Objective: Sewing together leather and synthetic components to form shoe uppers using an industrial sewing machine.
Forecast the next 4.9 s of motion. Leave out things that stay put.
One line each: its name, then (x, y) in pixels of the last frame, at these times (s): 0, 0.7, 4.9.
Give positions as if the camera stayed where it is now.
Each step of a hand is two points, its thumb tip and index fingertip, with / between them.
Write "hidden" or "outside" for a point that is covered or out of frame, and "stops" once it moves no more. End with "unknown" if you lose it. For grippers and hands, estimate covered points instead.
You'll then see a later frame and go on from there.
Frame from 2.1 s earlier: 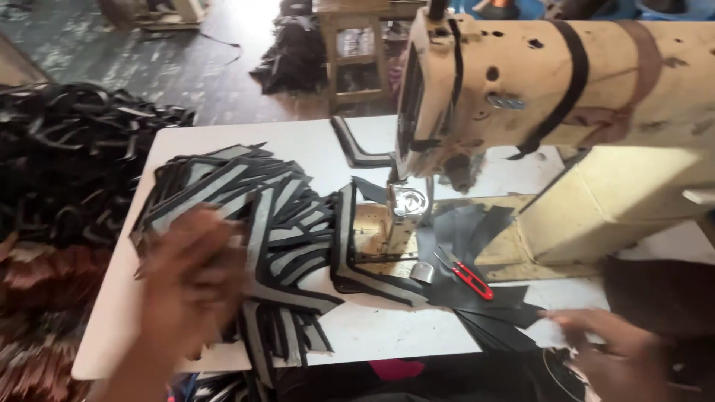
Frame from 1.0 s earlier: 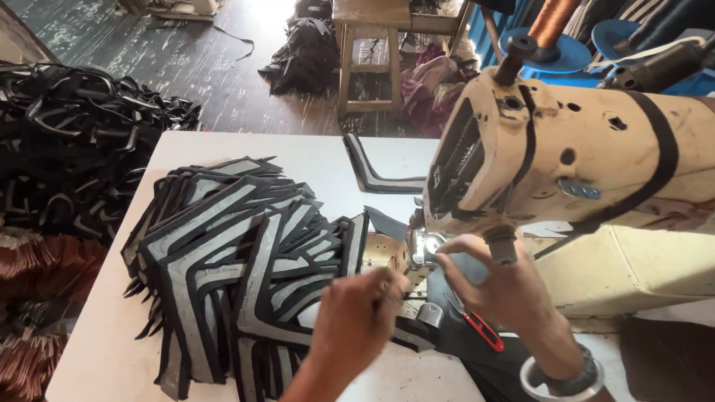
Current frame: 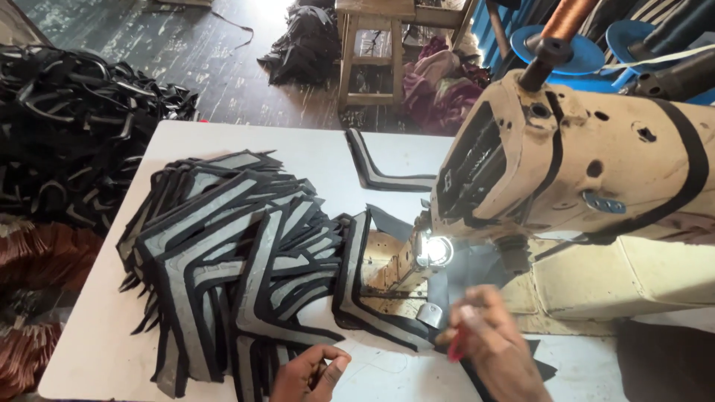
red thread snips: (458, 341) hidden (608, 373)
left hand: (343, 364)/(346, 364) (344, 340)/(351, 361) (174, 264)/(201, 221)
right hand: (467, 311)/(459, 297) outside outside/(547, 359)

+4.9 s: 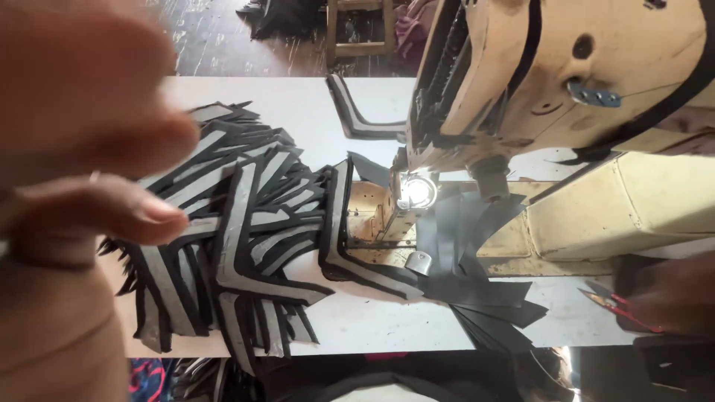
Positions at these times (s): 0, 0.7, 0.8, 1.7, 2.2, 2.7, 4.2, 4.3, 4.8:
silver bobbin cover cap: (419, 262) (420, 260) (420, 253) (433, 184) (429, 188) stops
grey and black V-shaped padded piece: (336, 259) (354, 261) (350, 253) (292, 215) (356, 217) (388, 169) (406, 215) (407, 213) (403, 202)
left hand: (117, 187)/(150, 145) (346, 262)/(328, 224) (346, 256)/(339, 239) (312, 244)/(266, 207) (359, 226)/(350, 186) (388, 163)/(382, 135) (401, 250)/(397, 222) (403, 252)/(394, 214) (388, 255)/(396, 233)
right hand: (572, 333)/(553, 285) (417, 268)/(419, 258) (420, 266)/(422, 256) (463, 186)/(460, 186) (382, 246)/(378, 221) (427, 189)/(430, 181) (413, 292)/(412, 278) (413, 290)/(410, 278) (401, 276)/(393, 284)

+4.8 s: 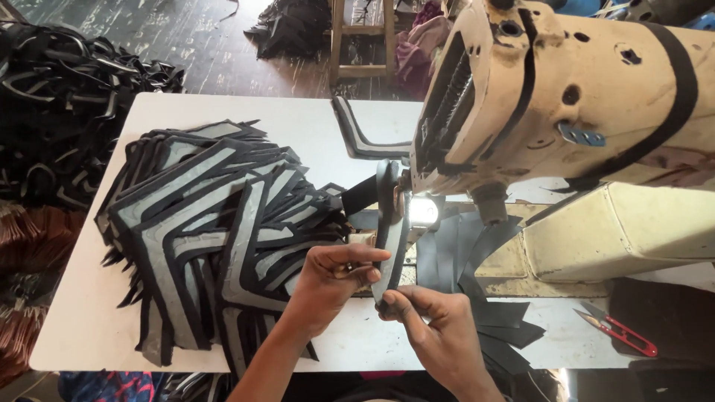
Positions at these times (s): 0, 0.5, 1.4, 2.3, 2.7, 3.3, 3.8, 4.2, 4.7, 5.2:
grey and black V-shaped padded piece: (391, 223) (382, 189) (378, 164) stops
grey and black V-shaped padded piece: (235, 290) (235, 290) (234, 287) (381, 295) (385, 314) (379, 316) (381, 319) (379, 332) (375, 310) (386, 247)
black leather strip: hidden hidden (436, 271) (398, 289) (400, 302) (392, 301) (391, 316) (392, 328) (390, 302) (397, 246)
left hand: (374, 277)/(383, 256) (385, 221)/(386, 196) (256, 288)/(221, 246) (377, 280)/(390, 290) (372, 307)/(385, 294) (374, 312)/(379, 295) (374, 275)/(371, 248) (386, 257)/(388, 237) (381, 222)/(377, 188) (378, 258)/(384, 239)
right hand: (387, 299)/(379, 307) (398, 241)/(385, 247) (441, 303)/(451, 295) (394, 308)/(396, 299) (408, 318)/(402, 312) (390, 321)/(388, 327) (395, 357)/(394, 349) (385, 381)/(395, 383) (389, 336)/(387, 333) (398, 274)/(388, 268)

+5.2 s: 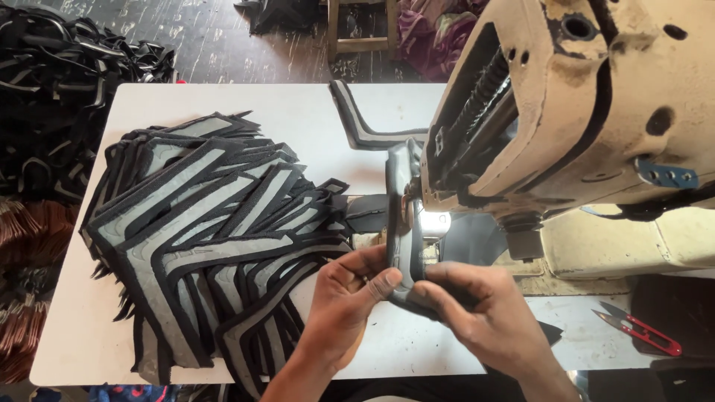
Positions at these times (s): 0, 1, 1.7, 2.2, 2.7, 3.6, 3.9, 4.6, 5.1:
grey and black V-shaped padded piece: (404, 262) (401, 243) (399, 194) (387, 190) stops
grey and black V-shaped padded piece: (230, 334) (230, 334) (230, 334) (245, 314) (259, 294) (400, 338) (394, 358) (396, 364) (393, 358)
black leather strip: (418, 262) (416, 248) (408, 218) hidden hidden hidden hidden hidden hidden
black leather strip: hidden hidden (476, 234) (459, 270) (458, 280) (416, 341) (408, 352) (413, 359) (411, 353)
left hand: (397, 278)/(402, 252) (393, 268)/(398, 245) (390, 215)/(396, 207) (345, 243)/(341, 247) (268, 304)/(262, 308) (391, 317)/(399, 311) (394, 330)/(395, 315) (405, 293)/(402, 253) (401, 261)/(399, 223)
right hand: (420, 295)/(408, 287) (409, 298)/(405, 282) (411, 256)/(397, 257) (447, 280)/(446, 272) (473, 301)/(474, 292) (418, 347)/(424, 363) (408, 375)/(410, 374) outside (411, 401)/(415, 381)

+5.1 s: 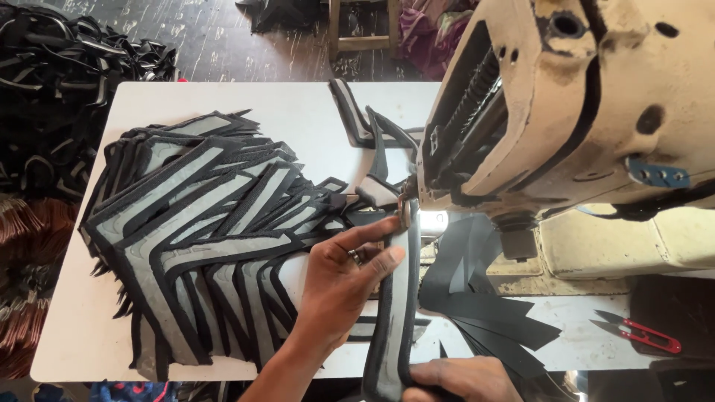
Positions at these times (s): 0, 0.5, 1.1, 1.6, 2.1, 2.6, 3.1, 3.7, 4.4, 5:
grey and black V-shaped padded piece: (390, 357) (393, 297) (396, 216) (389, 235) (393, 205) (389, 169) (389, 176) stops
grey and black V-shaped padded piece: (363, 329) (363, 329) (363, 329) (363, 329) (363, 329) (363, 329) (329, 327) (368, 320) (400, 344) (394, 347)
black leather strip: (408, 352) (410, 293) (413, 231) (407, 241) (408, 225) hidden hidden hidden hidden hidden
black leather strip: hidden hidden hidden (447, 264) (447, 264) (447, 264) (440, 279) (407, 298) (416, 330) (411, 340)
left hand: (399, 259)/(397, 220) (395, 264)/(397, 230) (391, 229)/(391, 209) (385, 266)/(391, 249) (388, 239)/(391, 230) (386, 191)/(386, 190) (323, 312)/(305, 295) (366, 306)/(384, 305) (397, 321)/(404, 312) (390, 333)/(391, 316)
right hand: (408, 400)/(412, 380) (413, 322)/(407, 311) (423, 250)/(420, 240) (401, 295)/(401, 282) (407, 264)/(394, 273) (423, 241)/(412, 252) (447, 309)/(445, 301) (409, 318)/(422, 313) (421, 344)/(414, 337) (416, 344)/(410, 346)

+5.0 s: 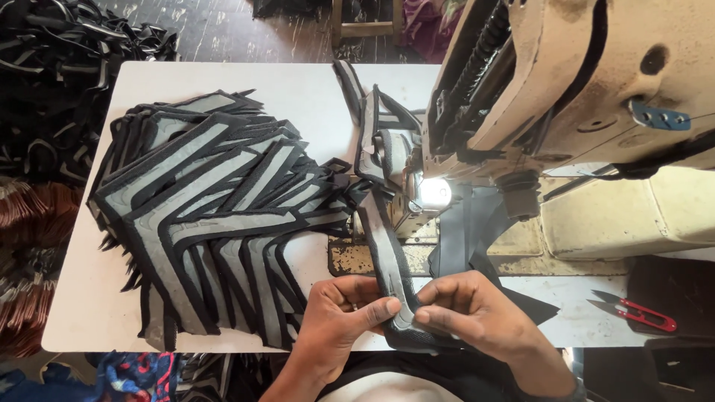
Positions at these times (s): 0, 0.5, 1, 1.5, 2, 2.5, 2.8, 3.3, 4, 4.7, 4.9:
grey and black V-shaped padded piece: (400, 316) (401, 332) (400, 347) (397, 295) (400, 234) (405, 200) (403, 223) (402, 190) (403, 156) (403, 156) hidden
grey and black V-shaped padded piece: (146, 224) (146, 224) (146, 224) (146, 224) (146, 224) (146, 224) (146, 224) (146, 224) (146, 224) (230, 251) (390, 295)
black leather strip: (416, 313) (415, 327) (418, 336) (414, 289) (415, 232) (419, 215) (416, 227) (414, 203) hidden hidden hidden
black leather strip: hidden hidden hidden hidden hidden hidden hidden (456, 232) (461, 254) (458, 276) (424, 280)
left hand: (395, 307)/(396, 292) (394, 278)/(394, 250) (407, 242)/(405, 223) (403, 208)/(393, 162) (397, 250)/(401, 225) (395, 200)/(397, 176) (397, 240)/(401, 219) (393, 232)/(397, 224) (373, 212)/(378, 199) (235, 231)/(245, 218) (382, 288)/(388, 277)
right hand: (420, 318)/(415, 320) (424, 361)/(416, 350) (416, 381)/(423, 378) (411, 319)/(404, 315) (417, 260)/(407, 253) (421, 236)/(414, 236) (409, 266)/(402, 261) (409, 261)/(397, 262) (445, 281)/(458, 274) (466, 292)/(458, 283) (439, 286)/(427, 279)

